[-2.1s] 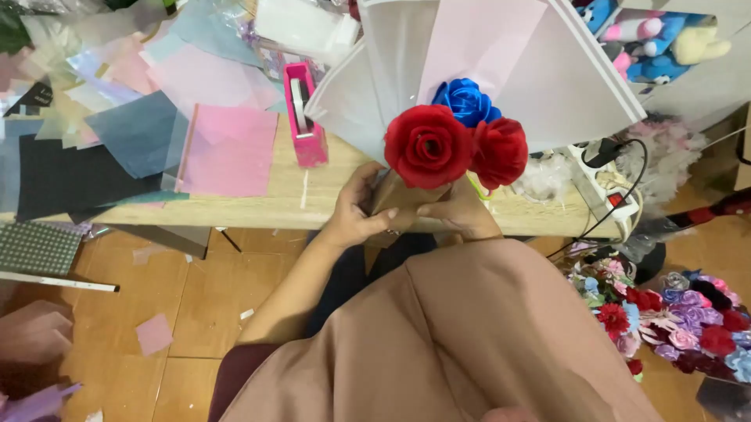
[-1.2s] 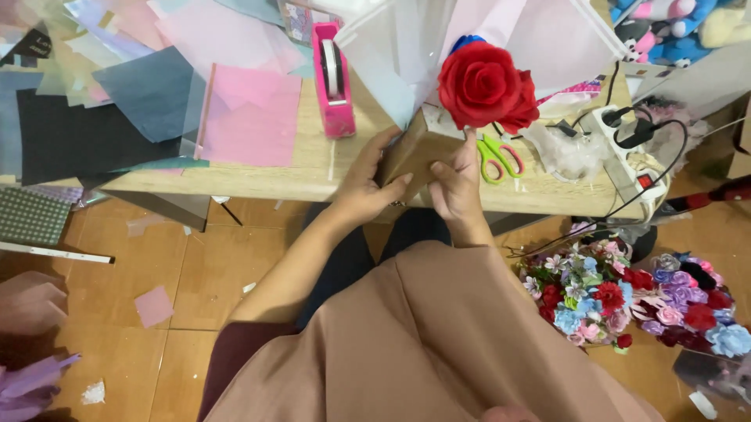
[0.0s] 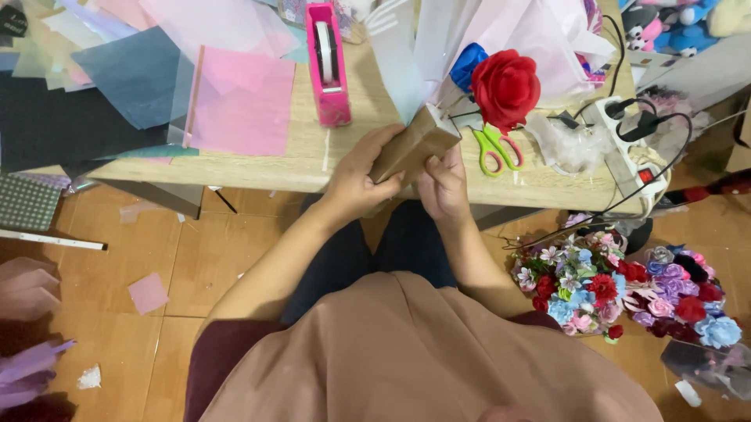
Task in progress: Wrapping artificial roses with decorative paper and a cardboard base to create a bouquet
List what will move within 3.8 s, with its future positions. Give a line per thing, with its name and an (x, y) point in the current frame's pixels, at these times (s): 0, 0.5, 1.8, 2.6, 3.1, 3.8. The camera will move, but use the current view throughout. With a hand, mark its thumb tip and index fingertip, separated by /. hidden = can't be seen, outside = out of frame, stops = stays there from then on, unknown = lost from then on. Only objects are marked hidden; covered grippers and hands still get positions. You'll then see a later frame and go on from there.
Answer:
rose bouquet with cardboard base and wrapping paper: (458, 96) (400, 100) (378, 111) (381, 102) stops
strip of clear tape: hidden hidden (341, 73) (387, 129) (387, 130) (384, 122)
left hand: (406, 173)/(402, 124) (359, 148)/(379, 111) (344, 135)/(361, 121) (345, 134)/(362, 102) (346, 132)/(361, 100) (344, 133)/(357, 100)
right hand: (426, 153)/(442, 115) (352, 125)/(333, 118) (343, 81)/(351, 88) (404, 140)/(407, 147) (403, 150)/(405, 157) (391, 145)/(391, 136)

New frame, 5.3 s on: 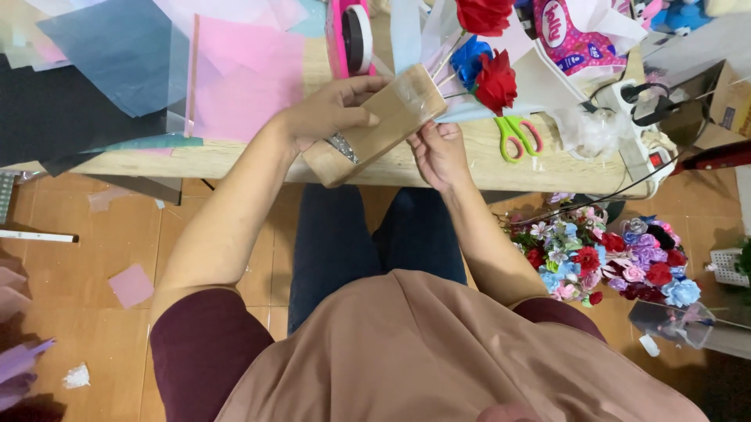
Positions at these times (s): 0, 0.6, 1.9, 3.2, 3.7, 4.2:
rose bouquet with cardboard base and wrapping paper: (432, 82) (432, 91) (418, 88) (462, 85) (474, 130) (443, 139)
pink tape dispenser: (351, 41) (351, 41) (331, 37) (329, 42) (327, 39) (345, 80)
left hand: (376, 121)/(398, 85) (375, 124)/(399, 88) (360, 125)/(383, 89) (399, 121)/(420, 94) (409, 169)/(428, 123) (382, 186)/(397, 138)
right hand: (425, 122)/(421, 121) (368, 131)/(370, 112) (392, 64)/(393, 40) (376, 16)/(374, 16) (334, 92)/(385, 3) (394, 174)/(403, 165)

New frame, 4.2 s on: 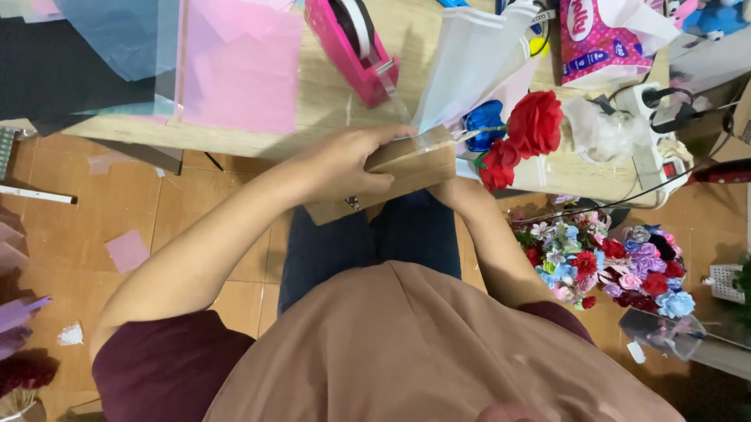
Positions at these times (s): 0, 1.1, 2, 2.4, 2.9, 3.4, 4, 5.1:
rose bouquet with cardboard base and wrapping paper: (458, 138) (438, 130) (427, 161) (425, 165) (425, 165) (414, 159) (445, 146) (481, 153)
left hand: (389, 183)/(409, 132) (368, 198)/(397, 150) (369, 196)/(400, 150) (372, 201)/(398, 147) (366, 199)/(399, 147) (357, 194)/(387, 149) (374, 189)/(396, 145) (404, 208)/(428, 152)
right hand: (401, 168)/(412, 158) (412, 135)/(415, 144) (410, 144)/(404, 133) (416, 151)/(410, 147) (417, 149)/(410, 152) (415, 153)/(402, 136) (414, 206)/(407, 201) (404, 107)/(399, 88)

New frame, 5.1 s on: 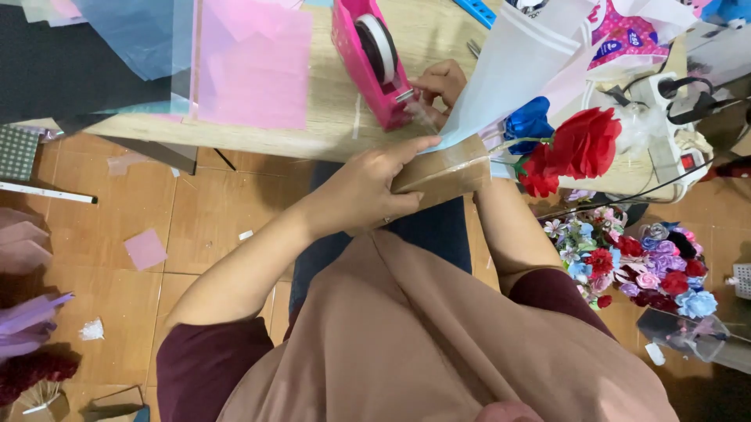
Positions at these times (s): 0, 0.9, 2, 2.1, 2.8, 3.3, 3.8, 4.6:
rose bouquet with cardboard base and wrapping paper: (493, 143) (496, 179) (498, 160) (491, 156) (390, 79) (386, 84) (426, 75) (442, 47)
left hand: (416, 199)/(440, 143) (420, 227)/(450, 172) (407, 218)/(433, 157) (401, 213)/(425, 151) (342, 146)/(352, 100) (336, 152)/(351, 117) (383, 146)/(367, 90) (426, 146)/(388, 90)
right hand: (415, 101)/(410, 82) (402, 99)/(400, 94) (413, 98)/(405, 106) (419, 122)/(405, 106) (432, 144)/(431, 134) (468, 153)/(456, 158) (462, 128)/(458, 125) (477, 127)/(506, 55)

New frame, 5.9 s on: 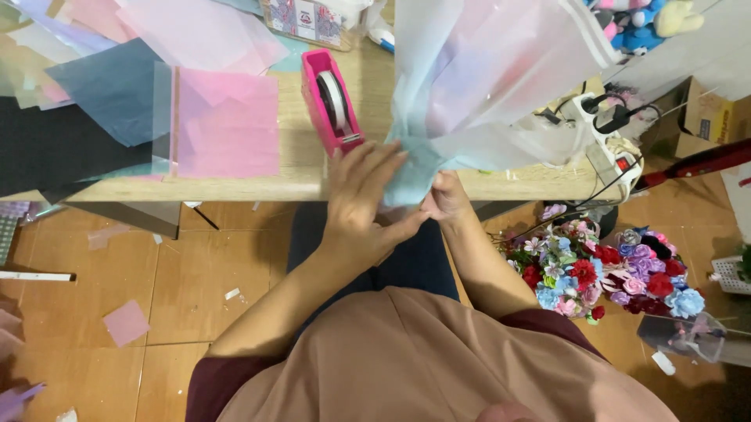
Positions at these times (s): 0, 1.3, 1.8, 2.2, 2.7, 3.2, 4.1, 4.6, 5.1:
rose bouquet with cardboard base and wrapping paper: (452, 111) (310, 115) (310, 112) (309, 111) (328, 104) (361, 122) (372, 122) (378, 121) (380, 121)
left hand: (431, 209)/(402, 152) (335, 167)/(311, 135) (335, 162)/(305, 128) (343, 163)/(303, 127) (326, 180)/(287, 133) (330, 195)/(350, 167) (318, 171)/(365, 154) (320, 166)/(370, 152) (335, 152)/(377, 153)
right hand: (420, 186)/(426, 204) (365, 119)/(365, 124) (377, 141)/(381, 144) (371, 135)/(377, 144) (469, 109)/(474, 108) (434, 137)/(465, 121) (473, 145)/(465, 136) (454, 149)/(453, 151) (436, 133)/(450, 140)

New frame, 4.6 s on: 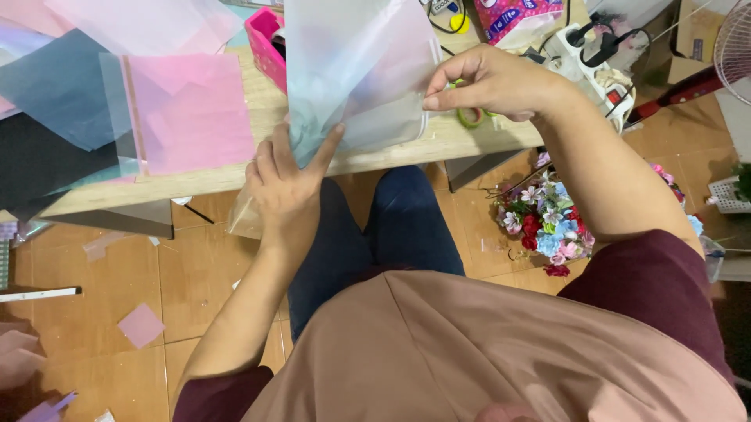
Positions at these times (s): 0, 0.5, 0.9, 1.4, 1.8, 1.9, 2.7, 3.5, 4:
rose bouquet with cardboard base and wrapping paper: (343, 88) (346, 88) (347, 84) (345, 83) (341, 78) (340, 76) (337, 71) (338, 67) (328, 70)
left hand: (289, 146)/(338, 123) (303, 129)/(345, 124) (291, 133)/(345, 119) (289, 138)/(343, 119) (293, 138)/(338, 113) (295, 136)/(338, 114) (288, 136)/(337, 114) (289, 132)/(337, 108) (282, 132)/(324, 108)
right hand: (429, 107)/(429, 110) (409, 93)/(425, 98) (404, 86)/(419, 90) (404, 84)/(423, 88) (407, 68)/(427, 78) (409, 67)/(428, 77) (414, 80)/(420, 29) (392, 75)/(396, 27) (408, 77)/(404, 28)

